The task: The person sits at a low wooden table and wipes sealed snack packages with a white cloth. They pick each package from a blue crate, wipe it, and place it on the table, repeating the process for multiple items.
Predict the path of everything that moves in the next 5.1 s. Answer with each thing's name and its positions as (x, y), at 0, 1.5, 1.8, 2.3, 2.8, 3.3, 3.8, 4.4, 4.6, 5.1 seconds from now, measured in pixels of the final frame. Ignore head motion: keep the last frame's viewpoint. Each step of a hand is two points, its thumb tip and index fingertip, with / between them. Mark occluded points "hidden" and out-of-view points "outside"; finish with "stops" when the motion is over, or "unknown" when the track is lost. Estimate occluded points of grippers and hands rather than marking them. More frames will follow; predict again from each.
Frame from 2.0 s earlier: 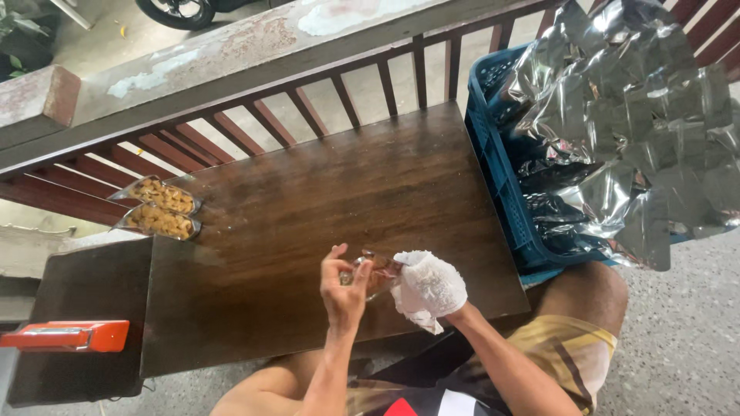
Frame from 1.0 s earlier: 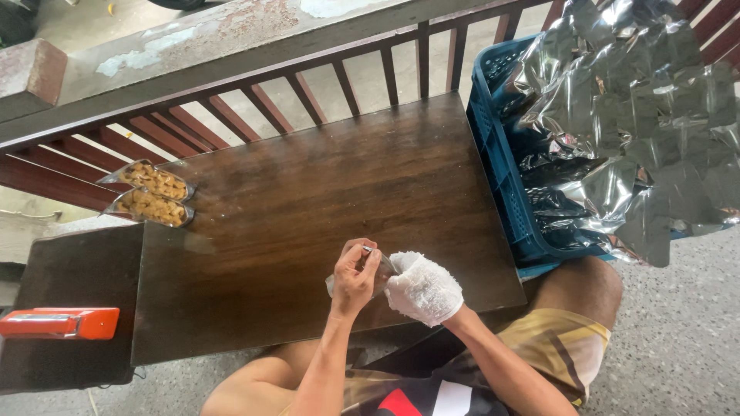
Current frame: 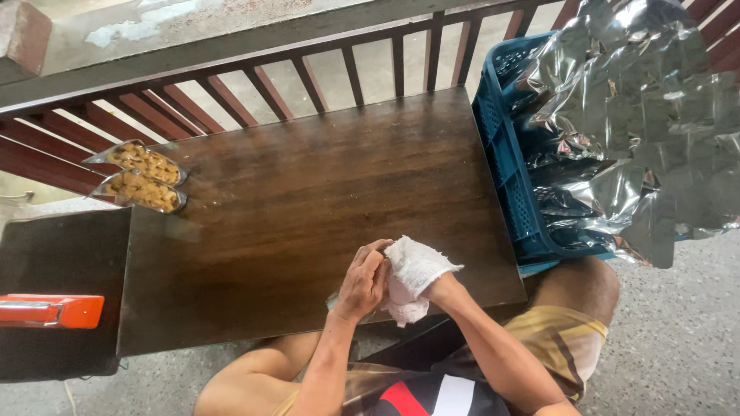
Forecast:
white cloth: (413, 277) (445, 247) (575, 296) (603, 356) (619, 348) (597, 314) (434, 278) (420, 257) (411, 275) (395, 238)
foil snack pouch: (368, 289) hidden hidden hidden hidden hidden hidden (100, 247) stops
foil snack pouch: (605, 191) (605, 191) (605, 191) (605, 191) (586, 214) (550, 203) (400, 244) (378, 251) (375, 251) (341, 227)
left hand: (386, 264)/(386, 261) (332, 227)/(340, 217) (495, 307)/(511, 296) (577, 240)/(619, 223) (558, 216)/(575, 204) (513, 214)/(498, 207) (394, 260)/(403, 250) (376, 267)/(386, 250) (377, 258)/(385, 245) (331, 228)/(340, 228)
right hand: (392, 279)/(392, 266) (410, 247)/(412, 229) (497, 308)/(499, 285) (591, 345)/(598, 319) (617, 307)/(622, 281) (584, 289)/(592, 257) (387, 254)/(393, 216) (382, 245)/(386, 206) (375, 252)/(376, 212) (390, 227)/(383, 201)

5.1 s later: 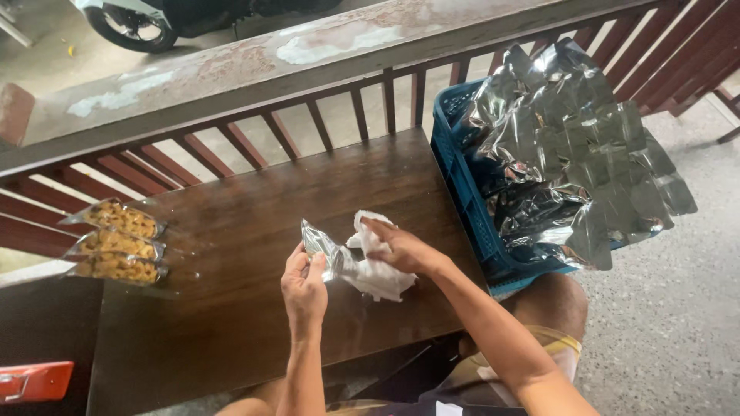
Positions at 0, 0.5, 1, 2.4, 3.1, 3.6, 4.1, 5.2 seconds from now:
white cloth: (377, 263) (365, 261) (373, 242) (357, 297) (379, 277) (384, 358) (372, 283) (384, 316)
foil snack pouch: (327, 252) (319, 262) (318, 249) (338, 276) (351, 290) (356, 297) (349, 327) (351, 308)
left hand: (319, 254)/(327, 255) (310, 260)/(315, 256) (312, 262)/(319, 254) (335, 283)/(344, 279) (343, 299)/(351, 307) (363, 307)/(356, 270) (369, 317)/(357, 298) (358, 275)/(360, 270)
right hand: (372, 254)/(365, 231) (365, 256)/(364, 248) (407, 199)/(410, 206) (355, 303)/(342, 253) (363, 305)/(359, 259) (387, 333)/(372, 323) (370, 292)/(365, 289) (385, 288)/(376, 277)

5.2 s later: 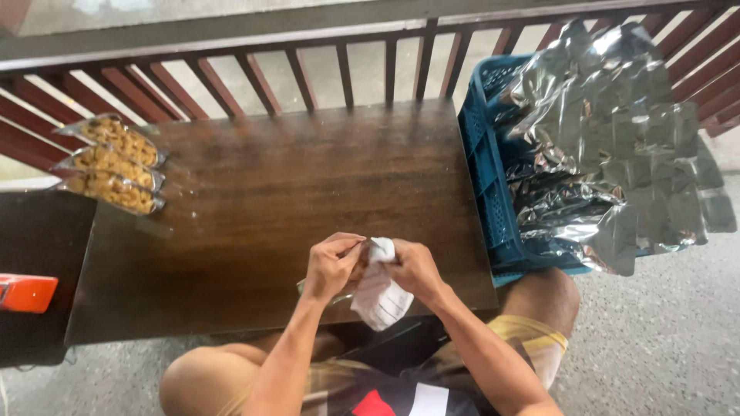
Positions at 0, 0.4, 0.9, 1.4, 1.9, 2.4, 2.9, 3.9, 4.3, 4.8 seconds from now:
white cloth: (379, 289) (382, 292) (378, 285) (376, 286) (381, 286) (379, 288) (376, 292) (375, 283) (306, 252) (347, 245)
foil snack pouch: (347, 275) (357, 268) (342, 273) (341, 272) (344, 275) (334, 275) (325, 281) (319, 262) (248, 258) (60, 202)
left hand: (360, 244)/(363, 238) (361, 239)/(352, 236) (361, 244)/(357, 240) (352, 244)/(354, 235) (362, 254)/(358, 252) (362, 255)/(358, 253) (359, 251)/(354, 244) (342, 252)/(328, 241) (299, 270)/(271, 244) (134, 215)/(95, 205)
right hand: (385, 261)/(378, 249) (388, 267)/(382, 256) (386, 271)/(378, 258) (382, 275)/(376, 263) (388, 270)/(380, 264) (383, 253)/(382, 260) (378, 257)/(375, 260) (363, 255)/(360, 240) (302, 251)/(290, 230) (399, 206)/(374, 201)

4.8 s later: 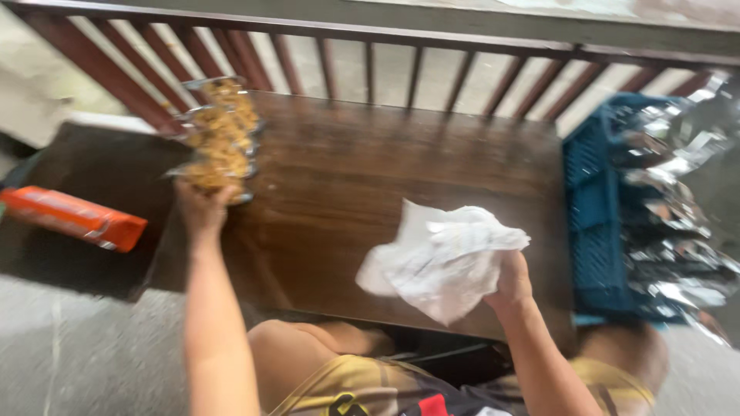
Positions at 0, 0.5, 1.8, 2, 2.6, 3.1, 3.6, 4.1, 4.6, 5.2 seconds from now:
white cloth: (442, 259) (535, 269) (507, 259) (487, 261) (510, 277) (505, 263) (519, 285) (479, 256) (491, 292) (483, 308)
foil snack pouch: (215, 176) (259, 187) stops
foil snack pouch: hidden hidden (536, 225) (499, 243) (490, 269) (470, 252) (451, 280) (464, 288) (459, 313) (456, 281)
left hand: (233, 186)/(199, 170) (421, 232)/(418, 237) (536, 260)/(529, 244) (498, 272)/(496, 259) (486, 276)/(481, 259) (459, 278)/(454, 253) (471, 284)/(447, 253) (476, 301)/(461, 267) (487, 315)/(472, 278) (476, 264)/(457, 248)
right hand: (511, 232)/(477, 220) (607, 275)/(576, 254) (501, 304)/(515, 257) (496, 277)/(510, 242) (477, 273)/(484, 249) (479, 296)/(483, 261) (503, 286)/(495, 269) (484, 280)/(481, 264) (482, 286)/(482, 275) (487, 282)/(481, 274)

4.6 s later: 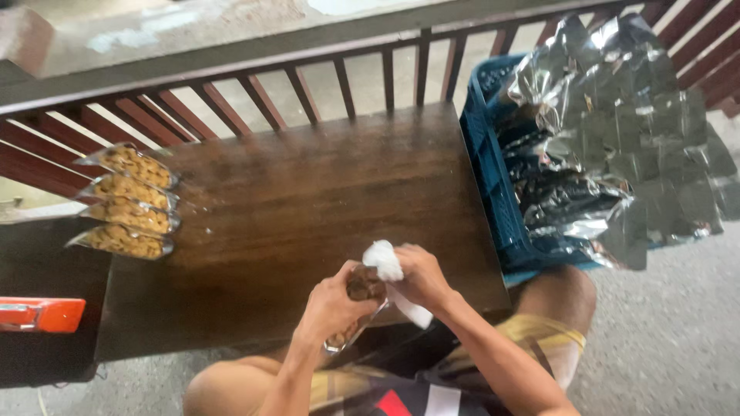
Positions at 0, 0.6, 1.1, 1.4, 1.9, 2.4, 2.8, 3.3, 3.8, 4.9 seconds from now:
white cloth: (388, 272) (410, 286) (406, 282) (401, 280) (401, 279) (405, 280) (404, 277) (391, 274) (385, 271) (347, 265)
foil snack pouch: (358, 300) (372, 269) (371, 276) (369, 278) (366, 277) (366, 276) (364, 275) (353, 277) (356, 271) (321, 262)
left hand: (383, 295)/(367, 264) (377, 249)/(361, 239) (374, 244)/(374, 245) (365, 239)/(367, 239) (374, 238)/(371, 239) (373, 243)/(372, 235) (372, 243)/(369, 234) (367, 243)/(367, 237) (355, 243)/(356, 237) (348, 278)/(305, 249)
right hand: (380, 269)/(376, 258) (407, 261)/(400, 255) (399, 262)/(394, 257) (393, 269)/(389, 259) (393, 276)/(390, 259) (399, 263)/(396, 254) (400, 258)/(395, 253) (394, 275)/(384, 251) (389, 277)/(376, 251) (350, 264)/(343, 245)

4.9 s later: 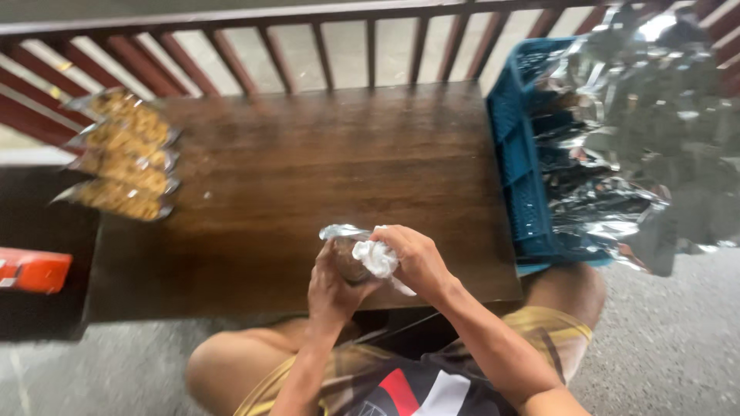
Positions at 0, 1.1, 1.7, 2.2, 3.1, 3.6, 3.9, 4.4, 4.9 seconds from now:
white cloth: (377, 259) (407, 229) (419, 275) (422, 308) (657, 359) (708, 360) (586, 264) (438, 249) (477, 253)
foil snack pouch: (348, 252) hidden hidden hidden hidden hidden hidden (128, 247) (128, 247)
foil snack pouch: hidden hidden (697, 284) (697, 284) (710, 297) (721, 270) (629, 234) (428, 245) (438, 261)
left hand: (372, 271)/(330, 237) (316, 225)/(302, 189) (392, 265)/(400, 263) (437, 265)/(428, 255) (640, 273)/(681, 285) (653, 237)/(627, 223) (538, 241)/(532, 230) (404, 250)/(401, 223) (400, 248)/(401, 253)
right hand: (379, 257)/(376, 238) (408, 242)/(403, 225) (470, 272)/(464, 256) (436, 305)/(451, 253) (656, 322)/(645, 297) (708, 315)/(715, 292) (527, 255)/(546, 232) (397, 257)/(407, 234) (414, 248)/(428, 226)

